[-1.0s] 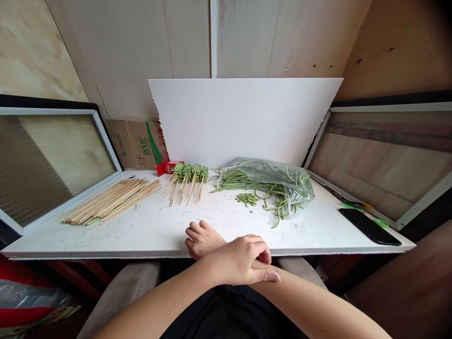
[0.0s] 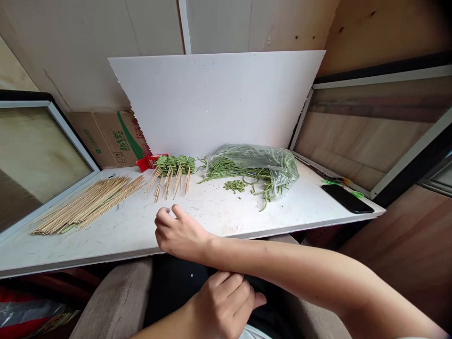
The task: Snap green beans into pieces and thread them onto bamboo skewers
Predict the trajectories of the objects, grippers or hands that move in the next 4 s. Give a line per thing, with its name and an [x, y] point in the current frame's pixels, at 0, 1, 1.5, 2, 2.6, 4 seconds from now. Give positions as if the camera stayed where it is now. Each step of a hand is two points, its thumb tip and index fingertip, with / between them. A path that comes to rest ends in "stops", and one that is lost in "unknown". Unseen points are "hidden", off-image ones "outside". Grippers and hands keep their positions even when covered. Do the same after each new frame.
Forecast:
left hand: [255, 298]/[250, 305] [246, 247]/[249, 228] [242, 236]/[241, 222] [234, 212]/[242, 214] [242, 231]/[245, 225] [246, 254]/[242, 241]
right hand: [162, 234]/[166, 231] [168, 211]/[171, 212] [168, 208]/[170, 209] [183, 180]/[187, 187] [184, 196]/[183, 201] [173, 219]/[172, 220]

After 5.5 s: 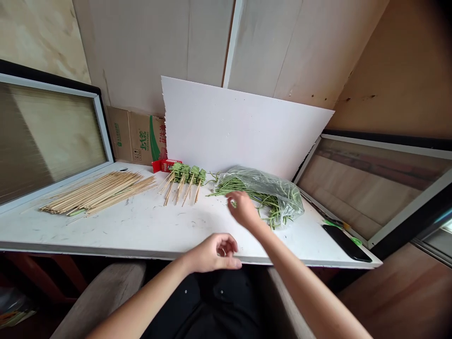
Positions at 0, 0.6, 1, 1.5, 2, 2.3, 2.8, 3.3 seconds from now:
clear plastic bag: [268, 186] [266, 181] [264, 180] [265, 182] [262, 179] stops
left hand: [242, 268]/[236, 253] [214, 225]/[210, 227] stops
right hand: [230, 201]/[225, 198] [282, 200]/[283, 202] [293, 195]/[295, 197] [296, 190]/[298, 193] unknown

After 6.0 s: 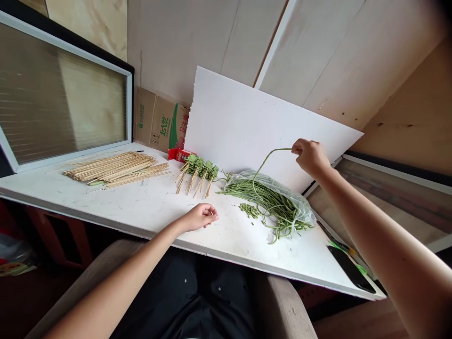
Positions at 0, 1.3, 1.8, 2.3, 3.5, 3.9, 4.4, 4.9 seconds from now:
long green bean: [260, 169] [225, 191] [220, 181] [215, 188] [203, 221] [176, 222] [173, 227] [171, 227]
left hand: [221, 217]/[215, 218] [207, 202]/[201, 207] [201, 195]/[195, 201] [195, 194]/[189, 200] [173, 191]/[175, 184] [228, 224]/[227, 217] [225, 226]/[228, 228] [224, 226]/[227, 227]
right hand: [296, 151]/[292, 152] [250, 201]/[252, 197] [246, 225]/[243, 232] [254, 224]/[250, 227] [254, 224]/[251, 224] [239, 230]/[237, 227] stops

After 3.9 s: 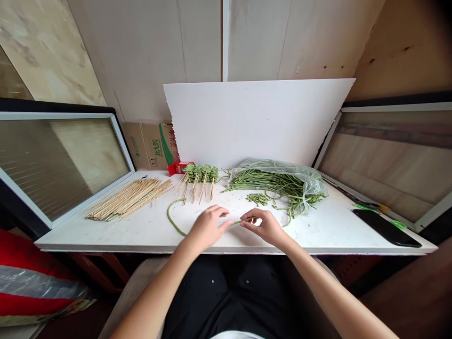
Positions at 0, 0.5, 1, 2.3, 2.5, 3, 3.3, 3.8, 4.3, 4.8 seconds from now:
long green bean: [181, 233] [180, 238] [179, 238] [179, 230] [176, 231] [178, 228] [181, 225] [182, 222] [182, 218] [177, 219]
short green bean piece: hidden hidden hidden hidden hidden hidden hidden hidden [243, 227] [250, 221]
left hand: [230, 220]/[228, 214] [230, 223]/[234, 224] [229, 223]/[233, 223] [234, 220]/[236, 225] [229, 217]/[233, 215] [232, 225]/[233, 207] [234, 225]/[235, 222] [234, 226]/[237, 232] [232, 225]/[236, 230] [234, 224]/[234, 225]
right hand: [241, 222]/[242, 220] [244, 220]/[244, 216] [243, 222]/[243, 219] [240, 222]/[239, 223] [243, 219]/[244, 218] [236, 230]/[233, 219] [240, 221]/[239, 220] [242, 226]/[238, 229] [239, 229]/[239, 233] [247, 220]/[249, 218]

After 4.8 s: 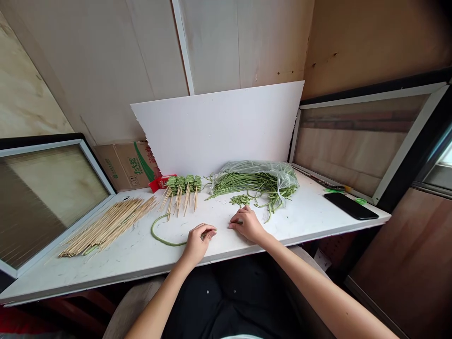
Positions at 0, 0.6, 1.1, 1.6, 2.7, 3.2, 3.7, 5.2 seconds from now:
long green bean: [157, 238] [157, 239] [157, 239] [160, 239] [162, 234] [162, 234] [160, 236] [166, 235]
short green bean piece: hidden hidden hidden hidden hidden [226, 225] [236, 219] hidden
left hand: [215, 231]/[216, 232] [216, 231]/[217, 232] [214, 232]/[216, 230] [216, 231]/[216, 219] [218, 234]/[220, 241] [218, 232]/[220, 236] stops
right hand: [229, 225]/[231, 222] [235, 229]/[236, 226] [239, 219]/[237, 218] [224, 230]/[222, 223] [223, 233]/[219, 237] [222, 226]/[222, 226] [235, 214]/[235, 218] [222, 231]/[219, 234]

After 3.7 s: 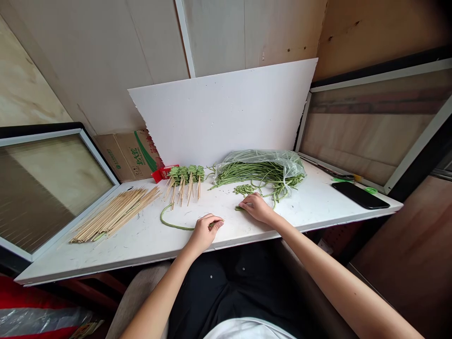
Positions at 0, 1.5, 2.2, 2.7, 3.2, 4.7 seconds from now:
long green bean: [165, 223] [171, 222] [177, 221] [173, 221] [173, 221] [179, 221]
short green bean piece: hidden hidden [225, 220] [243, 203] hidden hidden
left hand: [223, 221]/[224, 222] [222, 221]/[224, 224] [222, 218]/[221, 228] [221, 218]/[222, 223] [217, 218]/[222, 210] [222, 221]/[225, 223]
right hand: [239, 202]/[240, 207] [226, 219]/[224, 221] [221, 218]/[223, 221] [241, 200]/[242, 203] [237, 202]/[236, 204] [232, 205]/[232, 205]

